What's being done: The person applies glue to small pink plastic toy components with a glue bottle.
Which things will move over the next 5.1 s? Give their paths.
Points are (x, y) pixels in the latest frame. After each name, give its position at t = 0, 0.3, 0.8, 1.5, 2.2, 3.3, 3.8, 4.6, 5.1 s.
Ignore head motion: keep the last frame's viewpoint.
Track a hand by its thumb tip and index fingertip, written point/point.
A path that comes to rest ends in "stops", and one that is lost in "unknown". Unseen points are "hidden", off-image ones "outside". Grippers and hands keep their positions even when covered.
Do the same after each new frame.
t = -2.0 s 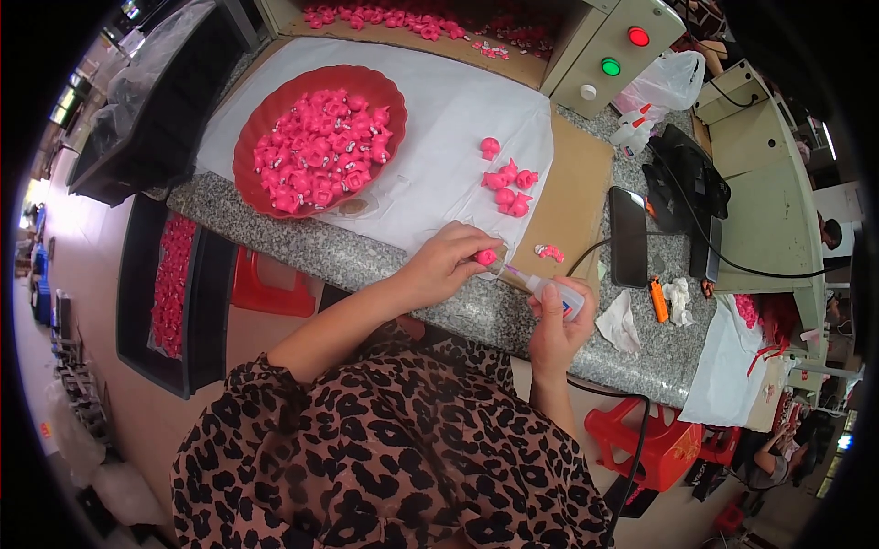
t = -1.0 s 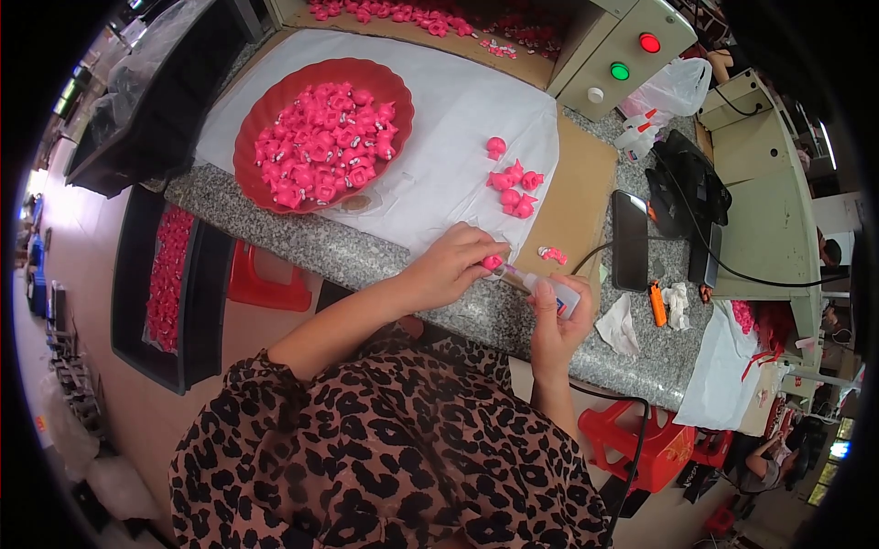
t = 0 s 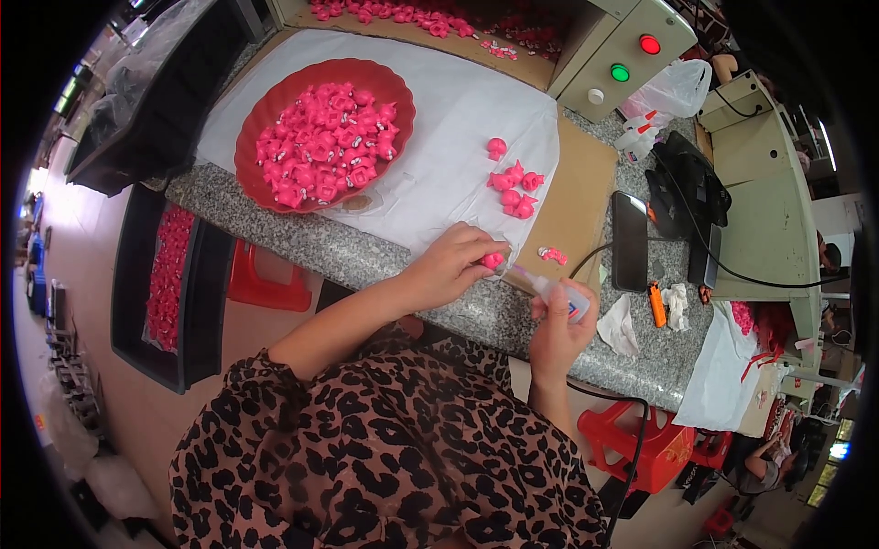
small glue bottle: (563, 298) (571, 291) (597, 290) (588, 288) (548, 304) (520, 318) (504, 324) stops
pink plastic toy: (492, 259) (483, 256) (493, 258) (501, 274) (498, 279) (504, 284) (493, 282) stops
tiny white and pink toy insert: hidden hidden hidden (558, 267) (510, 286) (509, 283) hidden hidden hidden
left hand: (488, 274)/(506, 248) (490, 276)/(487, 254) (504, 281)/(496, 262) (501, 271)/(507, 270) (500, 270)/(499, 276) (507, 272)/(505, 279) (513, 289)/(506, 290) stops
right hand: (559, 292)/(565, 283) (579, 292)/(577, 278) (576, 278)/(583, 276) (563, 272)/(562, 274) (521, 288)/(518, 283) (523, 279)/(511, 283) (515, 288)/(503, 290) stops

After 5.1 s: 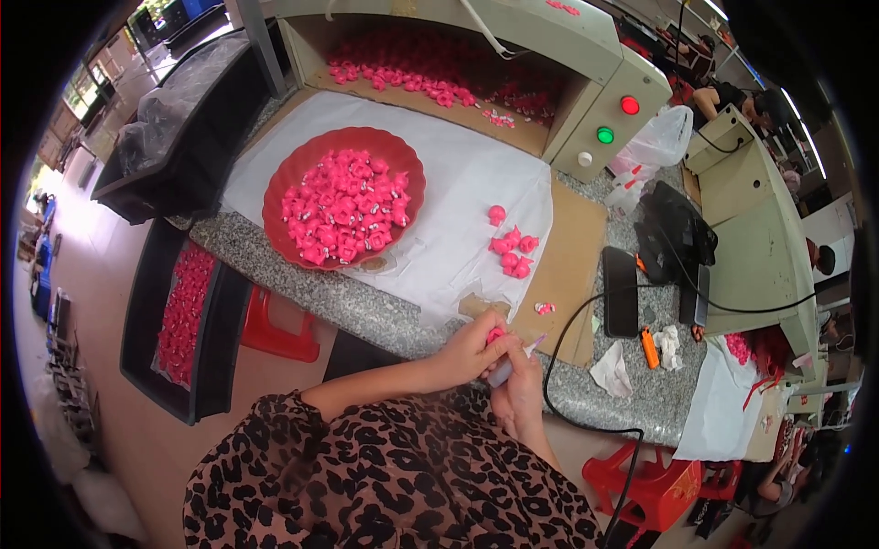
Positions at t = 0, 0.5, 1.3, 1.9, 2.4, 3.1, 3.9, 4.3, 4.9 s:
small glue bottle: (504, 369) (523, 369) (548, 319) (583, 341) (574, 349) (559, 361) stops
pink plastic toy: (494, 336) (485, 324) (415, 251) hidden hidden hidden hidden hidden hidden
pink plastic toy: (500, 246) (500, 246) (500, 246) (500, 246) (502, 289) (505, 317) stops
left hand: (514, 343)/(505, 341) (489, 302)/(496, 328) (438, 254)/(427, 247) (488, 257)/(491, 238) (502, 297)/(504, 291) (510, 328)/(511, 316) stops
right hand: (517, 338)/(506, 344) (529, 336)/(517, 339) (543, 313)/(550, 304) (568, 331)/(574, 332) (577, 352)/(579, 337) (559, 359)/(565, 355) stops

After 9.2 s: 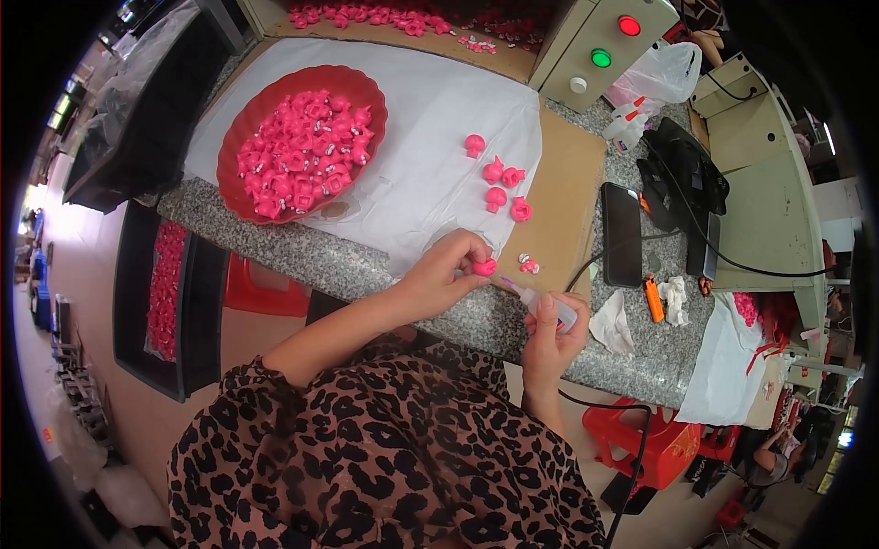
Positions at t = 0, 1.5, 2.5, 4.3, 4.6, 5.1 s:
small glue bottle: (548, 309) (572, 290) (579, 298) (513, 313) (505, 313) (502, 313)
tiny white and pink toy insert: hidden hidden (538, 281) (494, 289) (497, 283) hidden
left hand: (486, 283)/(483, 262) (490, 289)/(483, 272) (486, 281)/(494, 260) (495, 280)/(504, 285) (496, 270)/(508, 280) (494, 279)/(500, 284)
right hand: (548, 300)/(553, 300) (545, 283)/(562, 280) (541, 289)/(542, 284) (509, 286)/(500, 287) (514, 281)/(497, 283) (506, 282)/(489, 284)

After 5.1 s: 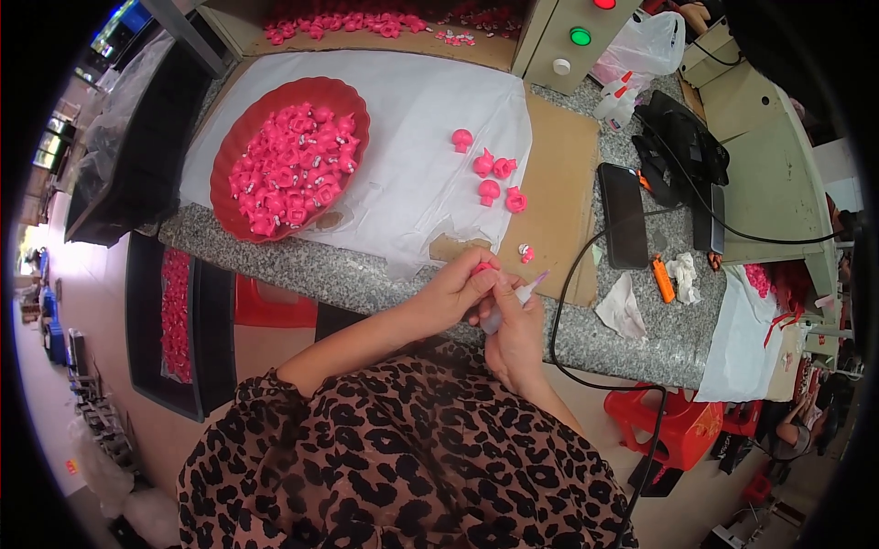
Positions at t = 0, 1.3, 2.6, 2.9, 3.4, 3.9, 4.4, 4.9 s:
small glue bottle: (505, 307) (524, 312) (556, 296) (541, 298) (538, 298) (537, 298) (543, 295) (557, 291)
pink plastic toy: (483, 270) (397, 197) hidden hidden hidden hidden hidden hidden
pink plastic toy: (488, 191) (488, 191) (476, 247) stops
left hand: (494, 274)/(501, 278) (385, 188)/(395, 191) (481, 262)/(482, 244) (483, 266)/(484, 247) unknown
right hand: (507, 276)/(491, 279) (536, 279)/(523, 282) (550, 293)/(559, 285) (533, 298)/(547, 292) (522, 299)/(540, 290) (521, 299)/(539, 291) (533, 294)/(545, 289) (552, 287)/(560, 284)

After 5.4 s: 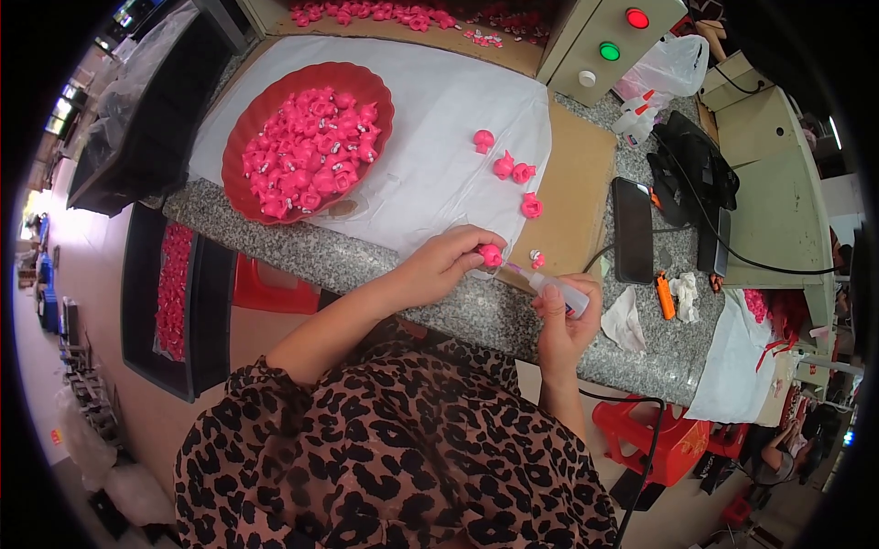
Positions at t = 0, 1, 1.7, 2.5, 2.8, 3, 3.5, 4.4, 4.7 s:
small glue bottle: (560, 294) (559, 295) (555, 299) (551, 299) (551, 288) (564, 293) (570, 282) (544, 295) (539, 295)
pink plastic toy: (490, 255) (490, 256) (490, 254) (483, 254) (471, 254) (476, 247) (491, 261) stops
left hand: (485, 261)/(501, 247) (483, 262)/(501, 248) (484, 265)/(496, 247) (486, 273)/(480, 254) (482, 272)/(472, 256) (483, 267)/(473, 249) (497, 275)/(494, 255) (494, 265)/(506, 253) (495, 269)/(504, 256)
right hand: (554, 289)/(562, 288) (552, 290)/(561, 290) (546, 295)/(557, 294) (548, 295)/(555, 291) (556, 296)/(554, 276) (569, 293)/(567, 276) (550, 276)/(556, 269) (516, 281)/(514, 272) (513, 279)/(511, 272)

